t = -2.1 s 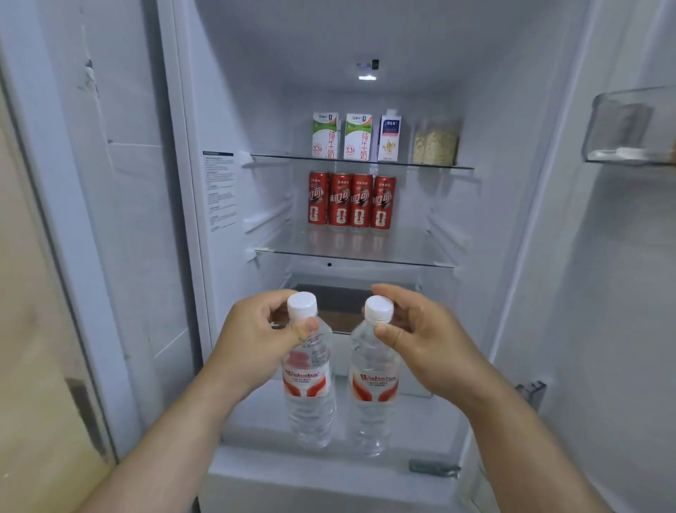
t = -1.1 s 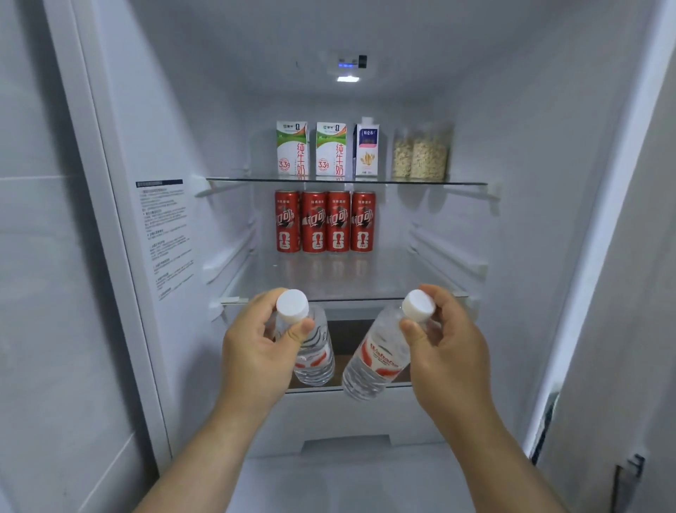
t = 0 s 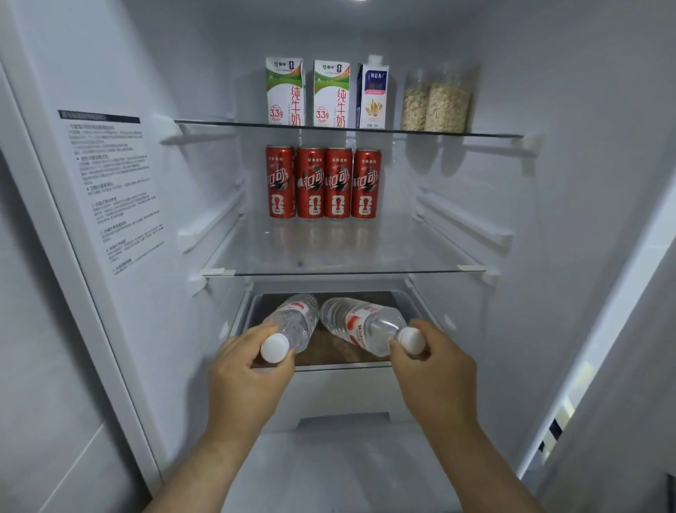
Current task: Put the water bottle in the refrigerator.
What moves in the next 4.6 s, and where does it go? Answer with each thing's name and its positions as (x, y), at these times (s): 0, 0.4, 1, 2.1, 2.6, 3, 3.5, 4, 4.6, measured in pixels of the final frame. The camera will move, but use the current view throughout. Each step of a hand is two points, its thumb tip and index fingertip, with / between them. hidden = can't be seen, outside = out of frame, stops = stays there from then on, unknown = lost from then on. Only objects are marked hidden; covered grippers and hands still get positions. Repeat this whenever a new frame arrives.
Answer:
clear water bottle with red label and white cap: (294, 322) (293, 325) (298, 332) (279, 311) (269, 302) (262, 296) (258, 294) stops
clear water bottle with red label and white cap: (365, 325) (354, 328) (343, 332) (313, 313) (300, 303) (292, 297) stops
left hand: (287, 354)/(283, 327) (297, 372)/(294, 349) (313, 388)/(305, 366) (277, 329)/(274, 306) (264, 318)/(264, 296) (260, 313)/(258, 296) (254, 306)/(254, 289) (252, 301)/(254, 287) (266, 304)/(259, 287)
right hand: (397, 342)/(400, 342) (375, 362)/(383, 357) (349, 355)/(357, 334) (313, 326)/(318, 302) (300, 315)/(304, 294) (290, 307)/(291, 290) (287, 301)/(289, 285) (287, 299)/(290, 282) (304, 307)/(302, 284)

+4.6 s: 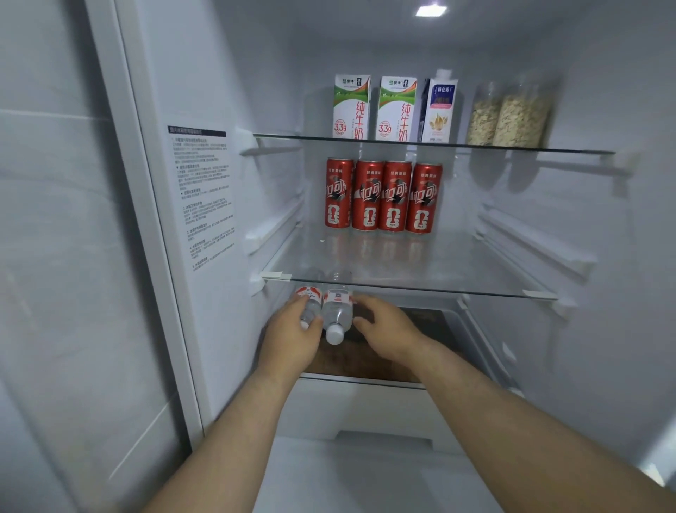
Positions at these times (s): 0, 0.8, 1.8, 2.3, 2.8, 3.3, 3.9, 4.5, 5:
clear water bottle with red label and white cap: (308, 298) (304, 316) (304, 316) (304, 316) hidden hidden hidden hidden hidden
left hand: (316, 311)/(311, 293) (296, 382)/(300, 366) outside/(468, 484) unknown
right hand: (353, 317)/(352, 294) (366, 374)/(365, 343) outside unknown

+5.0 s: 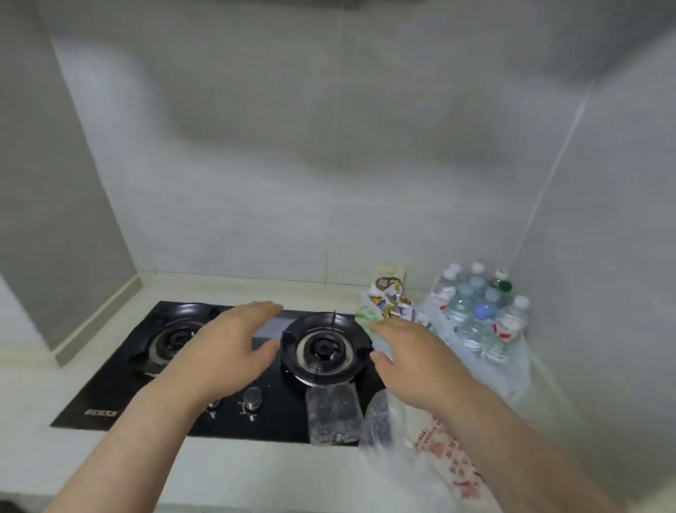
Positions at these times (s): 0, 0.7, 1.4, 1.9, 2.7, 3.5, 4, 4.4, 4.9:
pale blue water bottle with light blue cap: (459, 308) (459, 308) (459, 308) (459, 308) (464, 310) (464, 302) (487, 268) (523, 248) (630, 284)
pale blue water bottle with light blue cap: (489, 307) (489, 307) (489, 307) (489, 307) (490, 309) (494, 299) (526, 271) (582, 253) outside
left hand: (276, 336)/(281, 296) (464, 322)/(467, 290) (475, 304)/(475, 285) (468, 297)/(467, 282) (475, 299)/(468, 288) (473, 289)/(476, 278) (494, 246)/(497, 234) (539, 216)/(546, 197) (664, 250)/(675, 224)
right hand: (373, 346)/(368, 323) (546, 337)/(536, 315) (537, 318)/(533, 311) (497, 315)/(494, 305) (493, 298)/(496, 294) (497, 292)/(500, 282) (538, 258)/(553, 242) (599, 226)/(615, 204) outside

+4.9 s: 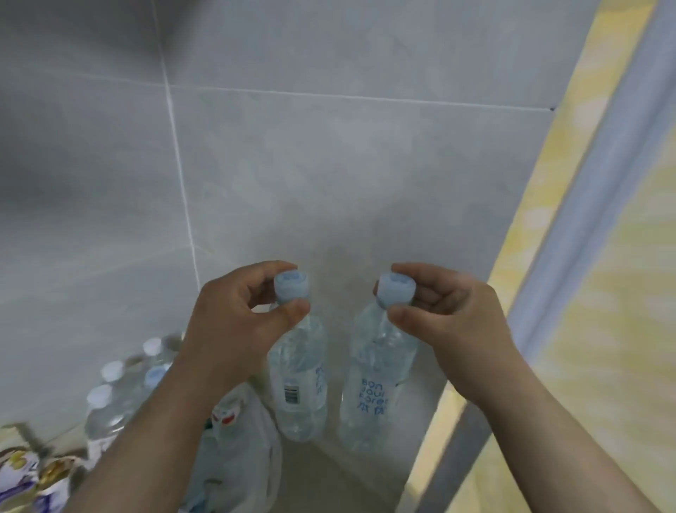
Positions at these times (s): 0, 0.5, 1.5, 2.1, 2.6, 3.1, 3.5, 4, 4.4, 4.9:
pale blue water bottle with light blue cap: (297, 365) (556, 438) hidden hidden hidden hidden hidden hidden hidden hidden
pale blue water bottle with light blue cap: (376, 370) outside hidden hidden hidden hidden hidden hidden hidden hidden
left hand: (307, 305)/(302, 271) (577, 368)/(576, 326) unknown
right hand: (382, 313)/(393, 270) outside unknown

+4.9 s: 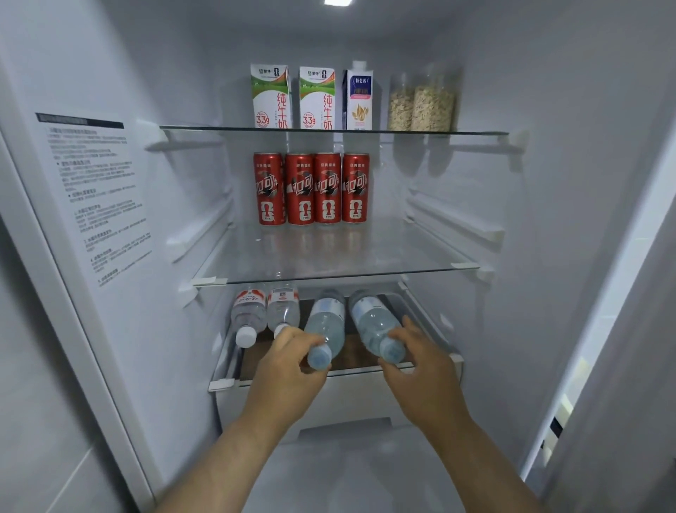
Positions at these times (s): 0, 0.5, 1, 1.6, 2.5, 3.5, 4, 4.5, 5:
pale blue water bottle with light blue cap: (325, 324) (322, 322) (319, 326) (316, 314) (315, 305) stops
pale blue water bottle with light blue cap: (375, 323) (358, 322) (355, 324) (350, 313) (346, 303) stops
left hand: (326, 361)/(330, 349) (336, 378)/(330, 356) (330, 374)/(315, 309) (328, 347)/(315, 296) (327, 331)/(318, 297) (326, 328)/(305, 283) (322, 333)/(300, 284) (293, 363)/(283, 326) (309, 400)/(299, 345)
right hand: (380, 361)/(377, 337) (357, 380)/(366, 355) (360, 378)/(362, 317) (355, 355)/(355, 306) (350, 336)/(348, 295) (335, 333)/(340, 297) (354, 317)/(353, 302) (355, 348)/(353, 325) (398, 389)/(392, 343)

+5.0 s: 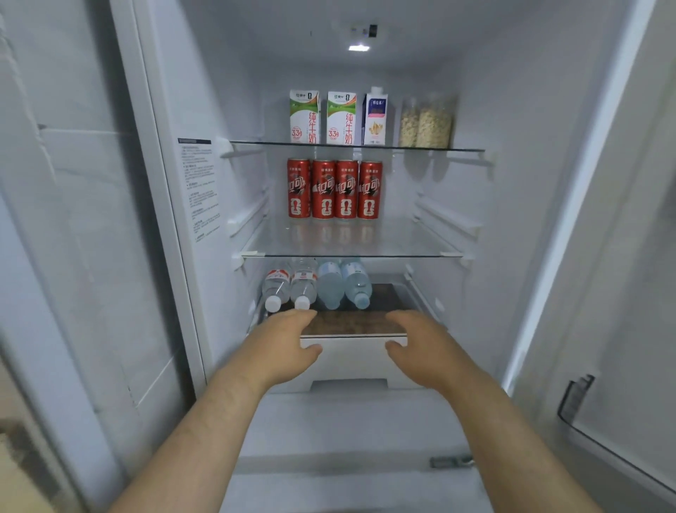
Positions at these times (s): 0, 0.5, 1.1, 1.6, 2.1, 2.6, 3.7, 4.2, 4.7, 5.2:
left hand: (321, 341)/(317, 304) (372, 411)/(370, 355) outside/(571, 476) unknown
right hand: (387, 338)/(387, 308) (452, 418)/(444, 369) outside unknown

